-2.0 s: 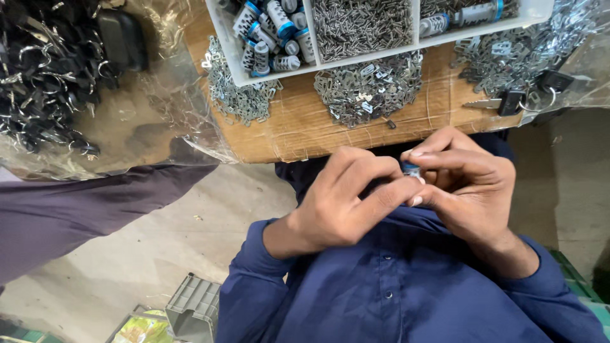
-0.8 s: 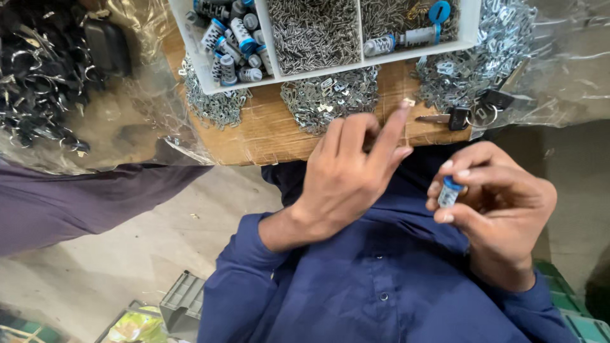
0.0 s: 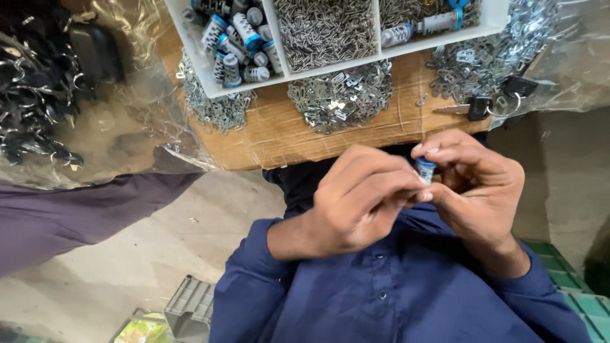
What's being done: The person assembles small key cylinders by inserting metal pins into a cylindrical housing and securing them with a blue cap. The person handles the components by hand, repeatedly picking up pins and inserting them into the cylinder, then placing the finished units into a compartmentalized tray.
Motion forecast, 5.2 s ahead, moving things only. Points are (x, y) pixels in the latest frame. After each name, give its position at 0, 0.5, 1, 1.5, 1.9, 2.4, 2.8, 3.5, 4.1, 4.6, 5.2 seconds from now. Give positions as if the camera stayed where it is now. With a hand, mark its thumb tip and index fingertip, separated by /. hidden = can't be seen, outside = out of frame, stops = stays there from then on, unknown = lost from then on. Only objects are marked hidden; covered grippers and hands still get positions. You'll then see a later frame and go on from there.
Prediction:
grey lock cylinder with blue cap: (425, 171) (431, 177) (418, 173) (465, 207) outside (351, 173) hidden hidden hidden hidden hidden
grey lock cylinder with blue cap: (396, 34) (396, 34) (396, 34) (396, 34) (396, 34) (396, 34) (416, 17) outside outside outside outside
black-headed keys on a ring: (495, 101) (495, 101) (495, 101) (495, 101) (494, 128) (325, 195) hidden hidden hidden hidden hidden
left hand: (405, 185)/(416, 176) (408, 173)/(410, 149) (398, 178)/(398, 167) (452, 214)/(465, 179) (451, 141)/(448, 108) (333, 181)/(308, 164) (202, 11)/outside outside outside outside outside
right hand: (426, 186)/(435, 158) (425, 196)/(435, 169) (418, 188)/(427, 156) (465, 216)/(468, 183) outside (373, 170)/(358, 149) (438, 12)/outside outside outside (377, 4)/outside (376, 10)/outside

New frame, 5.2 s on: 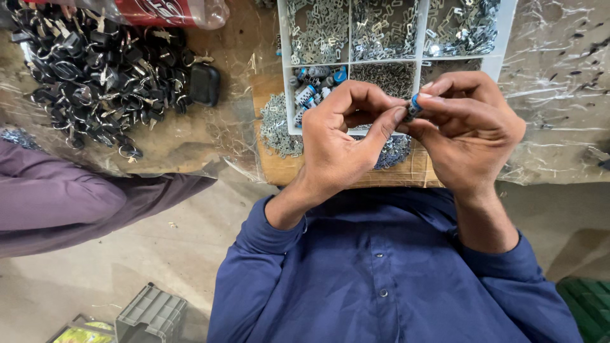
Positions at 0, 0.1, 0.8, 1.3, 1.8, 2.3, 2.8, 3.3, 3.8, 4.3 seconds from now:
grey lock cylinder with blue cap: (414, 107) (413, 107) (420, 94) (422, 92) (419, 96) (419, 98) (410, 106) (419, 89) (415, 97) (419, 86)
left hand: (398, 111)/(389, 102) (398, 112)/(386, 107) (393, 97)/(386, 86) (398, 99)/(402, 88) (400, 102)/(398, 91) (399, 101)/(396, 90) (401, 116)/(399, 95) (396, 97)/(395, 89) (401, 101)/(401, 90) (394, 95)/(389, 90)
right hand: (408, 116)/(423, 102) (405, 116)/(420, 103) (413, 108)/(427, 80) (413, 103)/(434, 80) (412, 103)/(432, 83) (415, 104)/(434, 85) (407, 114)/(424, 98) (412, 102)/(430, 74) (404, 106)/(426, 90) (414, 97)/(432, 74)

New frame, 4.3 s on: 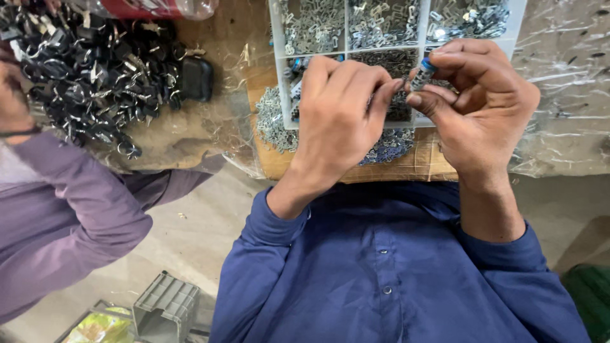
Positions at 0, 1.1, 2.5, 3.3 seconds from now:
grey lock cylinder with blue cap: (422, 74) (416, 87) (473, 230) (519, 160)
left hand: (394, 85)/(389, 81) (405, 96)/(399, 89) unknown
right hand: (416, 87)/(436, 62) (408, 95)/(432, 86) (462, 236)/(485, 225) (499, 167)/(534, 160)

